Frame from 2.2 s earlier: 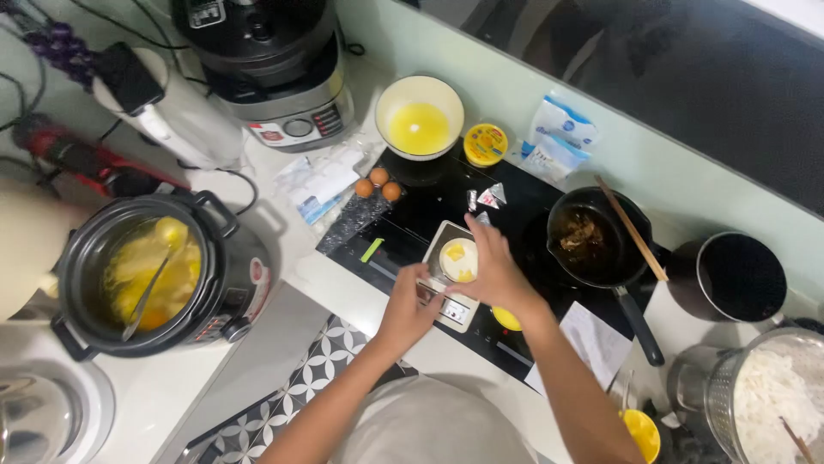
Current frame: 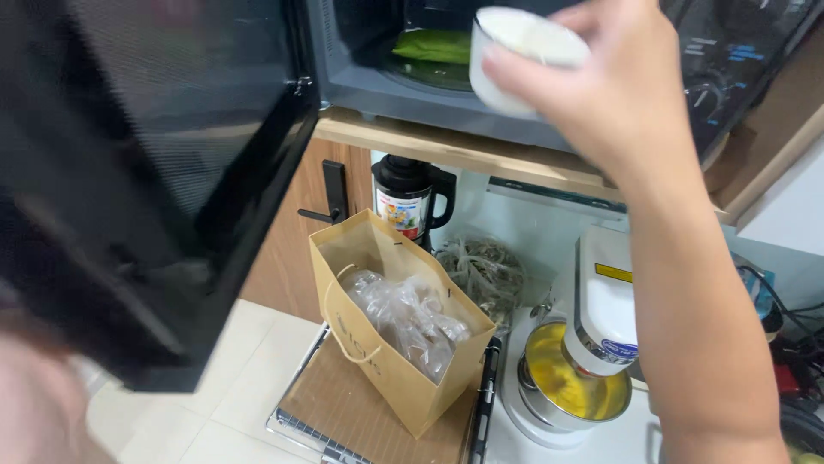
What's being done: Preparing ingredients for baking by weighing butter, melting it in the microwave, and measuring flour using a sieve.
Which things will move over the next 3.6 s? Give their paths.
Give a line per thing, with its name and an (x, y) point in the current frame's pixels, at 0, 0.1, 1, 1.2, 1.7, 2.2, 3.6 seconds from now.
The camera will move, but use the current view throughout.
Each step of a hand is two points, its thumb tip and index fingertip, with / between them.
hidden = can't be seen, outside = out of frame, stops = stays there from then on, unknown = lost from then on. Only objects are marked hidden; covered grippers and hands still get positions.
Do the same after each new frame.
small white cup of butter and milk: (521, 62) (566, 122) (733, 444) (774, 435) (609, 292) (452, 32) hidden
black microwave door: hidden hidden (248, 127) (248, 127) (248, 127) hidden (456, 31)
lime green cloth: (433, 48) (433, 48) (473, 61) (462, 203) (417, 340) stops
black microwave timer knob: (704, 97) (704, 97) (704, 97) (704, 97) (704, 97) (704, 97) (769, 106)
right hand: (499, 76)/(551, 14) (536, 144)/(625, 41) (781, 413)/(741, 416) (728, 461)/(760, 382) (576, 317)/(644, 214) (430, 31)/outside (693, 127)/outside

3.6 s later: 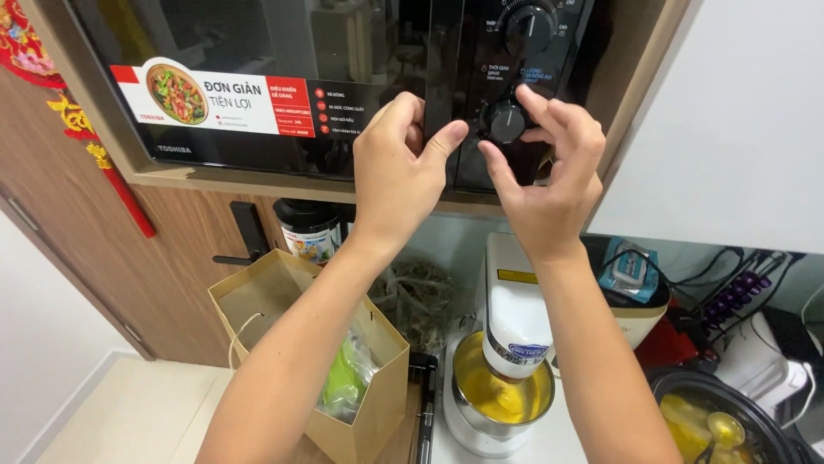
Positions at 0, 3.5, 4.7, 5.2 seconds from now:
black microwave door: (264, 84) outside (245, 83) (379, 156)
black microwave timer knob: (505, 122) (468, 134) (490, 122) hidden
left hand: (462, 124)/(425, 134) (133, 433)/(155, 383) (439, 122)/(400, 146) (441, 374)/(434, 364)
right hand: (480, 142)/(551, 105) (357, 132)/(354, 124) (455, 125)/(507, 101) (507, 408)/(516, 395)

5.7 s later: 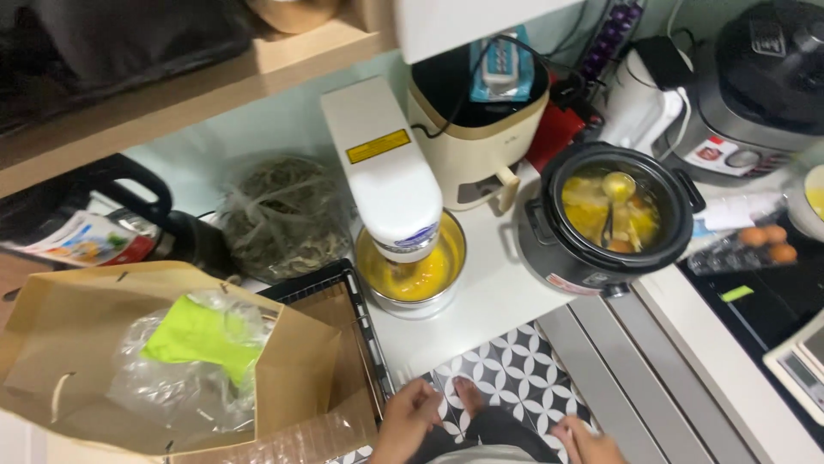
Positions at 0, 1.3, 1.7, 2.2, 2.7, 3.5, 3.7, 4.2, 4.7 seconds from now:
white pantry cabinet door: (476, 19) (476, 19) (476, 19) (476, 19) (476, 19) outside outside hidden hidden
left hand: (437, 393)/(433, 404) (391, 280)/(387, 279) (390, 280)/(384, 280) (391, 284)/(386, 281) (389, 279)/(387, 278) (429, 325)/(404, 312) (531, 318)/(512, 298) outside (600, 446)/outside
right hand: (558, 425)/(560, 418) (469, 281)/(471, 207) (466, 278)/(468, 207) (467, 279)/(469, 207) (466, 285)/(472, 212) outside outside outside outside

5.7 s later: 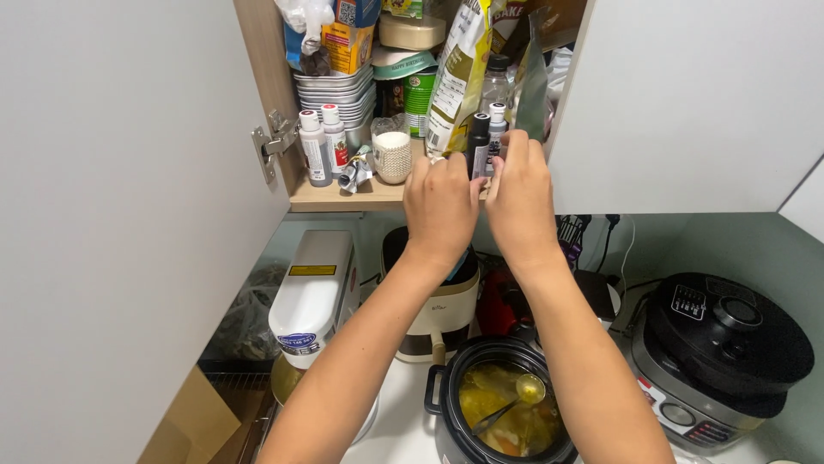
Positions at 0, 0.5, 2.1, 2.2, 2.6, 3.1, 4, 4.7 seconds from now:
white pantry cabinet door: (129, 206) (129, 206) hidden (656, 201) hidden hidden hidden hidden
yellow and white flour bag: (458, 80) (474, 57) outside outside outside outside outside outside
small black bottle: (479, 146) (509, 137) hidden hidden hidden hidden hidden hidden
left hand: (482, 178)/(463, 171) (479, 108)/(466, 101) unknown
right hand: (499, 160)/(506, 135) (491, 164)/(521, 137) outside outside outside unknown

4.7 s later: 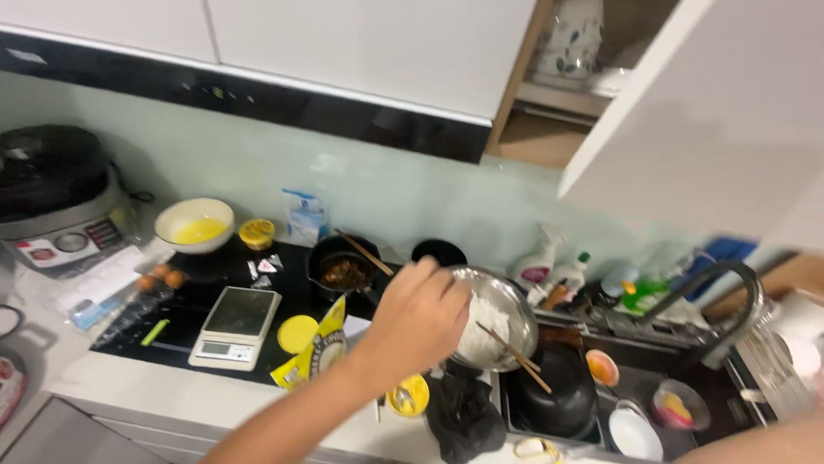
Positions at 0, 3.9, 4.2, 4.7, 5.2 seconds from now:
empty white bowl: hidden (533, 165) (338, 399) (226, 306) (244, 295)
left hand: (466, 304)/(460, 306) (434, 122)/(473, 125) (292, 400)/(298, 377) (194, 307)/(197, 308) (214, 290)/(210, 299)

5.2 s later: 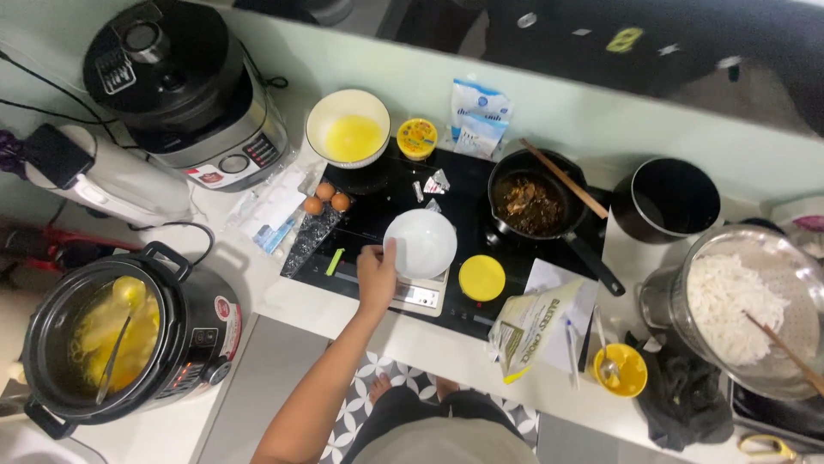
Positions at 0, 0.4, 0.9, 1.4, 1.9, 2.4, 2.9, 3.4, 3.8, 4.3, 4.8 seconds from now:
grey drawer with wire rack: hidden hidden hidden hidden hidden (411, 384) (412, 421) (416, 422) (439, 390) (441, 352) hidden
small sieve with red handle: hidden hidden hidden hidden hidden (391, 334) (391, 334) (397, 341) (379, 370) (412, 273) (447, 250)
left hand: (390, 242)/(383, 250) (369, 397)/(372, 373) (349, 415)/(352, 358) (347, 399)/(343, 373) (364, 439)/(363, 428) (398, 393)/(393, 393) (414, 369)/(411, 371) (414, 361)/(410, 361) (416, 404)/(416, 392) (364, 295)/(355, 274) (377, 256)/(385, 229)
right hand: outside/(550, 449) (420, 348)/(427, 313) (407, 376)/(400, 356) (411, 372)/(414, 349) (449, 381)/(444, 353) (444, 405)/(434, 385) (443, 430)/(442, 425) (451, 437)/(452, 430) (471, 423)/(472, 399) (468, 423)/(467, 419) (558, 373)/(557, 360)

